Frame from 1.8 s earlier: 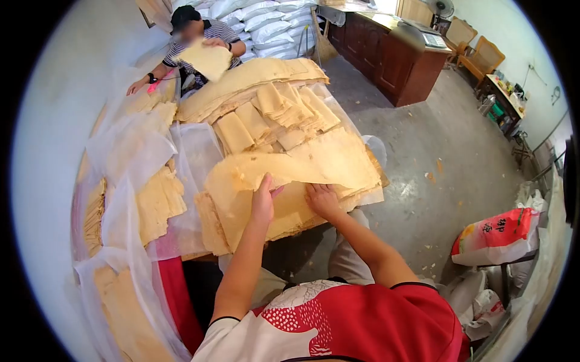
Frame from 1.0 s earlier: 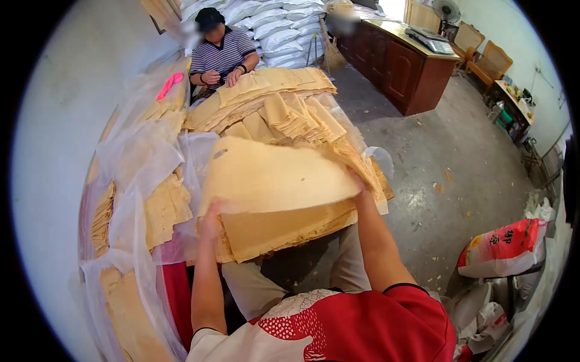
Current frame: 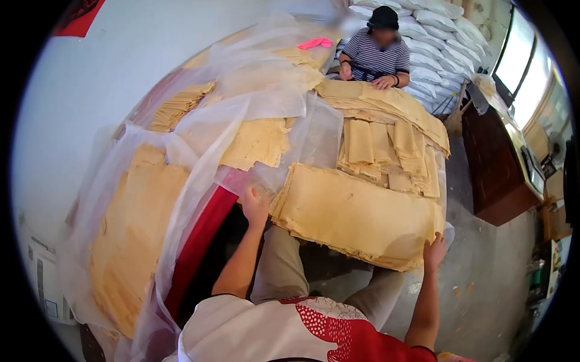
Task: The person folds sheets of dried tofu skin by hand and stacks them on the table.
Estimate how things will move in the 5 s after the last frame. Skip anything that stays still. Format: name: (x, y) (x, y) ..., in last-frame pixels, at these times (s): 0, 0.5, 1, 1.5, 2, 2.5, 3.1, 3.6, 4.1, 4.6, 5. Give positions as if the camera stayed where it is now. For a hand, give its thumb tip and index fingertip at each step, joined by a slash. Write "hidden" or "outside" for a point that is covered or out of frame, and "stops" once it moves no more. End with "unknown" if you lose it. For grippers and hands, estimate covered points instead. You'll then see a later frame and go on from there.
ragged tofu skin piece: (256, 142) (259, 139) (328, 161) (338, 211) (349, 219) (350, 211) (350, 210) (350, 207) (352, 211) (347, 207) (344, 210)
left hand: (262, 187)/(256, 179) (234, 129)/(232, 127) (341, 199)/(344, 192) (330, 249)/(341, 237) (328, 236)/(330, 218) (344, 254)/(348, 238) (346, 217)/(344, 218) (345, 221)/(350, 216) (342, 209)/(343, 208) (339, 208)/(341, 204) (284, 140)/(276, 137)
right hand: (426, 240)/(433, 233) (391, 245)/(397, 237) (382, 239)/(390, 232) (376, 233)/(375, 233) (391, 239)/(401, 232) (355, 250)/(356, 242) (352, 247)/(354, 241) (357, 224)/(361, 213) (354, 225)/(360, 212) stops

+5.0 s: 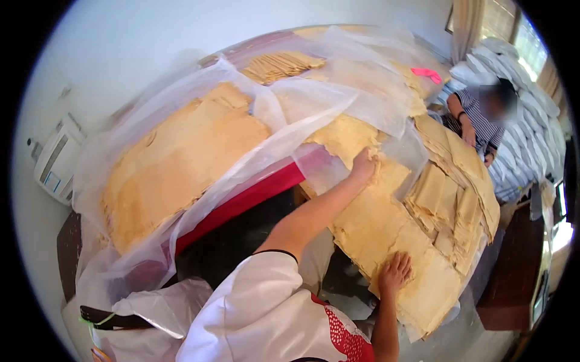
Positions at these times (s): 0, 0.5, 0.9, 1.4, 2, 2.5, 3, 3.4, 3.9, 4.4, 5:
large tofu skin sheet with a small hole: (403, 249) (403, 249) (403, 249) (403, 249) (403, 249) (403, 249) (403, 249) (400, 263) (396, 259) (395, 260) (406, 263)
ragged tofu skin piece: (385, 235) (385, 235) (385, 235) (385, 235) (385, 235) (385, 235) (385, 235) (398, 257) stops
small tofu skin scrap: (388, 174) (270, 247) (260, 231) (264, 232) (296, 187) (315, 196) stops
left hand: (377, 154)/(369, 146) (256, 244)/(256, 240) (255, 226)/(255, 223) (260, 225)/(260, 223) (296, 176)/(299, 171) (322, 171)/(322, 163) (329, 230)/(328, 222) (347, 233)/(350, 225) (331, 224)/(331, 217) (340, 222)/(341, 215) (394, 251)/(402, 245)
right hand: (389, 262)/(400, 251) (388, 261)/(398, 251) (380, 263)/(390, 251) (373, 272)/(383, 261) (371, 275)/(382, 264) (372, 279)/(384, 269) (380, 285)/(387, 273) (389, 292)/(388, 282) (399, 297)/(412, 281) (351, 259)/(364, 248) (396, 247)/(392, 243)

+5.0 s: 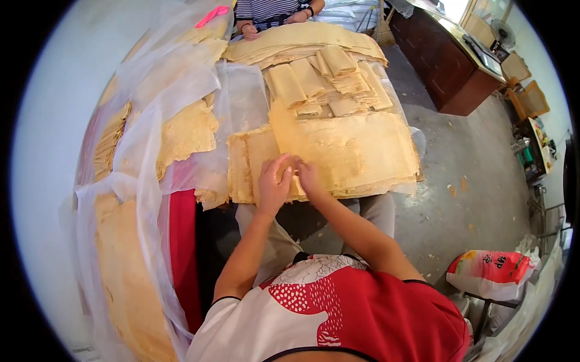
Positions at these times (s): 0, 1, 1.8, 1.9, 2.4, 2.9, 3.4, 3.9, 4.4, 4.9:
large tofu skin sheet with a small hole: (331, 152) (360, 155) (350, 151) (337, 156) (334, 156) (336, 155) (336, 154) (335, 155) (333, 155) (331, 156)
left hand: (288, 167)/(288, 155) (354, 172)/(352, 152) (321, 165)/(322, 151) (311, 169)/(312, 155) (306, 181)/(307, 163) (311, 179)/(308, 162) (312, 181)/(309, 164) (309, 180)/(304, 162) (309, 183)/(304, 163) (332, 189)/(334, 172)
right hand: (296, 158)/(292, 157) (397, 160)/(410, 149) (348, 193)/(355, 172) (353, 193)/(361, 171) (349, 198)/(357, 170) (350, 201)/(354, 172) (349, 199)/(354, 171) (353, 200)/(354, 174) (355, 193)/(358, 169) (354, 190)/(351, 194)

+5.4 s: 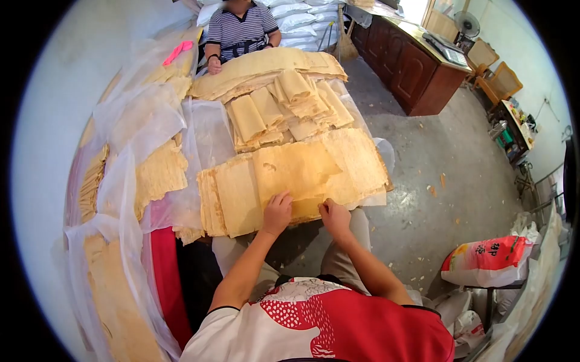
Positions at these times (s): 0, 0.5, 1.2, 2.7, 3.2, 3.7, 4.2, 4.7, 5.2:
large tofu skin sheet with a small hole: (295, 175) (296, 176) (299, 184) (276, 182) (285, 206) (278, 199) (285, 200) (276, 202) (253, 111)
left hand: (289, 203)/(290, 196) (297, 215)/(299, 203) (274, 214)/(276, 206) (275, 215)/(270, 199) (259, 211)/(262, 206) (283, 199)/(283, 185) (285, 209)/(281, 191) (259, 201)/(250, 188) (243, 129)/(241, 127)
right hand: (322, 203)/(327, 204) (332, 199)/(336, 200) (324, 218)/(322, 220) (293, 208)/(283, 188) (307, 201)/(306, 193) (300, 182)/(308, 180) (290, 200)/(291, 180) (298, 196)/(300, 177) (302, 189)/(306, 172)

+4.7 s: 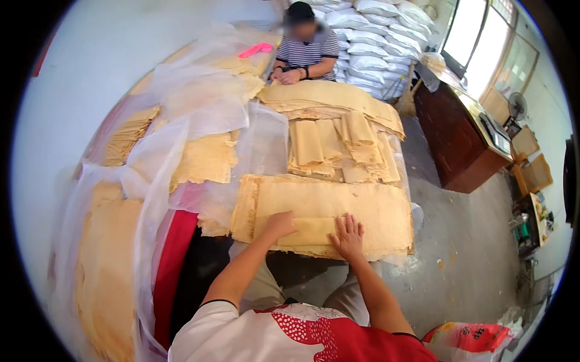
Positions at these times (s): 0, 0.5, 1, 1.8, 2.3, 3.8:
large tofu skin sheet with a small hole: (308, 231) (318, 140) stops
large smooth tofu skin sheet: (331, 208) (331, 208) (325, 218) (316, 219) (315, 221) (334, 218)
left hand: (296, 224)/(290, 209) (307, 154)/(304, 150) (255, 229)/(252, 222) (251, 227)/(250, 224) (264, 227)/(262, 224) (309, 231)/(307, 224)
right hand: (332, 233)/(341, 217) (338, 228)/(347, 214) (333, 230)/(341, 215) (273, 233)/(271, 226) (272, 224)/(271, 225) (300, 217)/(298, 212)

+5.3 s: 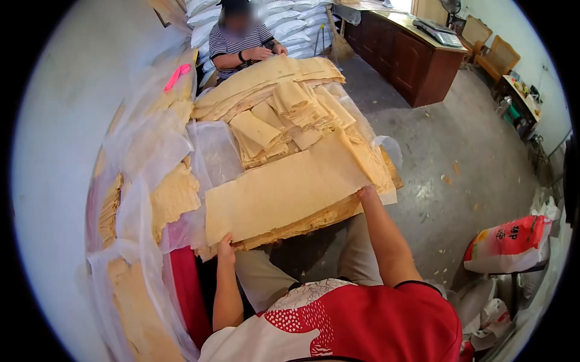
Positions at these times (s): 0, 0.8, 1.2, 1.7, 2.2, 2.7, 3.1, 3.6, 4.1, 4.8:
large smooth tofu skin sheet: (290, 190) (275, 200) (248, 220) (234, 224) stops
ragged tofu skin piece: (174, 195) (174, 195) (174, 195) (174, 197) (175, 193) (153, 207) (268, 212) (277, 210) (279, 213) (278, 215)
left hand: (231, 229)/(232, 225) (221, 238)/(221, 233) (226, 238)/(227, 234) (179, 216)/(173, 206) (167, 203)/(163, 196) (144, 194)/(142, 180) (295, 244)/(293, 226) (246, 247)/(231, 231) (244, 245)/(231, 229) (249, 241)/(243, 232)
right hand: (370, 158)/(358, 153) (348, 150)/(353, 145) (351, 182)/(351, 180) (338, 187)/(336, 171) (337, 209)/(335, 200) (314, 214)/(313, 210) (323, 203)/(315, 204) (322, 209)/(322, 205) (324, 213)/(330, 199) (278, 245)/(278, 245)

